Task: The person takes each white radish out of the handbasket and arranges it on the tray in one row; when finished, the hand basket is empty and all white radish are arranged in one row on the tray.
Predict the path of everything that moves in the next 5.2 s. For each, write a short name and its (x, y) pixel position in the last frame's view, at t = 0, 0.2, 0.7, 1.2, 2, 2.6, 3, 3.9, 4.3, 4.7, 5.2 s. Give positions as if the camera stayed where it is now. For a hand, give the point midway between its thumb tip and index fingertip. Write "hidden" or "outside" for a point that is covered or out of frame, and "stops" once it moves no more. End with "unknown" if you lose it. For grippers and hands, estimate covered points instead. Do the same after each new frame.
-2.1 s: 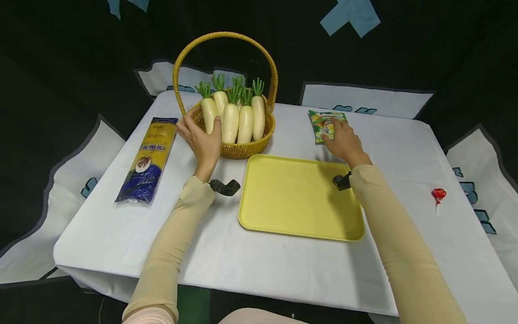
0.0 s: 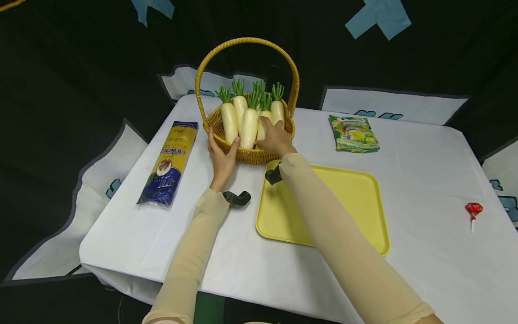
white radish with green top: (264, 126) (264, 126) (263, 124) (264, 124) (279, 138) (285, 201) (275, 199) stops
right hand: (251, 129) (253, 129) (252, 126) (259, 116) (280, 132) (285, 194) (272, 194) (275, 180) (284, 166) (294, 132) (275, 116)

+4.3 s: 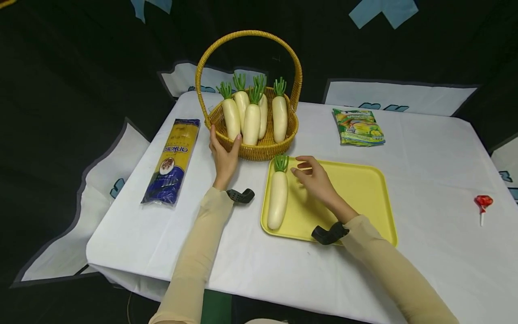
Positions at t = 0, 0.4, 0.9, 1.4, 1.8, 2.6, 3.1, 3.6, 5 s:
white radish with green top: (279, 118) (279, 118) (281, 116) (282, 111) (281, 110) (277, 112) (273, 112) (270, 108) (302, 167)
right hand: (288, 162) (297, 127) (277, 111) (269, 111) (269, 112) (266, 117) (266, 116) (265, 109) (302, 164)

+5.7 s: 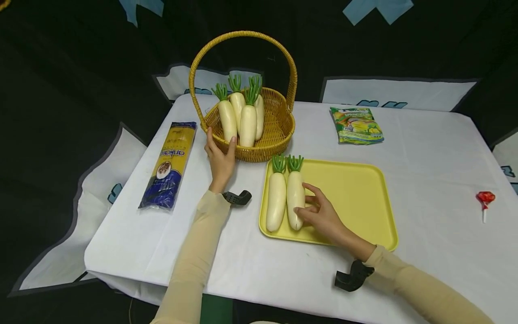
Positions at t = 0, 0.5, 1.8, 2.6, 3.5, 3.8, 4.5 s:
right hand: (293, 194) (287, 198) (286, 185) (269, 145) (241, 121) (235, 122) (235, 125)

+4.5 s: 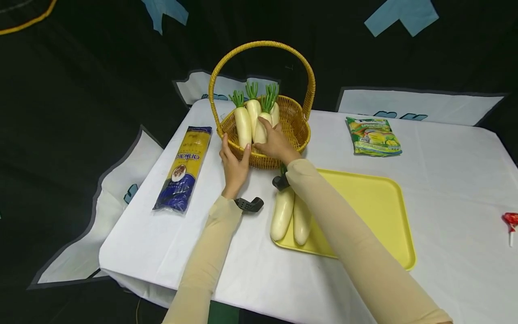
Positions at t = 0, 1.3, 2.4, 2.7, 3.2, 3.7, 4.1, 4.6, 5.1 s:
white radish with green top: (262, 130) (272, 127) (304, 158) (327, 185) (331, 211) (330, 217) (330, 219) (331, 219) (327, 227)
right hand: (250, 131) (266, 119) (302, 149) (321, 175) (320, 200) (316, 205) (315, 206) (315, 205) (308, 183)

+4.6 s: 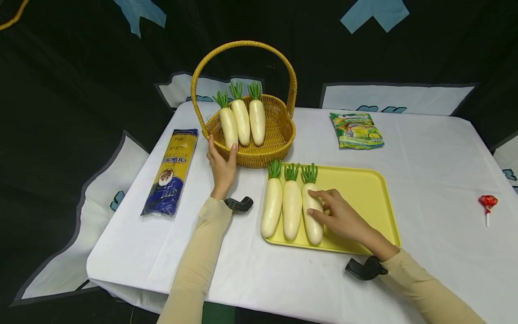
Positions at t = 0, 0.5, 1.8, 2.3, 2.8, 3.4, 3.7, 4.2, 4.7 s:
white radish with green top: (312, 212) (305, 219) stops
right hand: (302, 201) (293, 179) (254, 110) (256, 116) (253, 123) stops

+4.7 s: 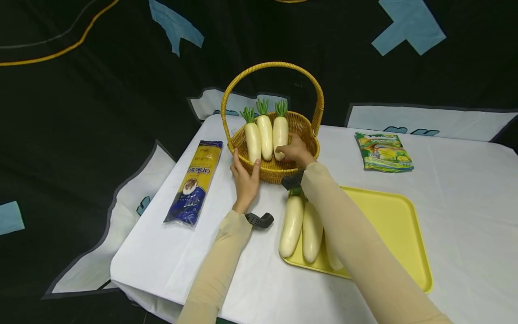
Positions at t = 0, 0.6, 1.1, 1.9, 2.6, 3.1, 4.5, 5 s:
white radish with green top: (281, 137) (283, 131) (294, 136) (360, 202) (363, 234) (359, 245) stops
right hand: (276, 141) (281, 136) (293, 142) (357, 209) (358, 238) (363, 222) (305, 142) (282, 126)

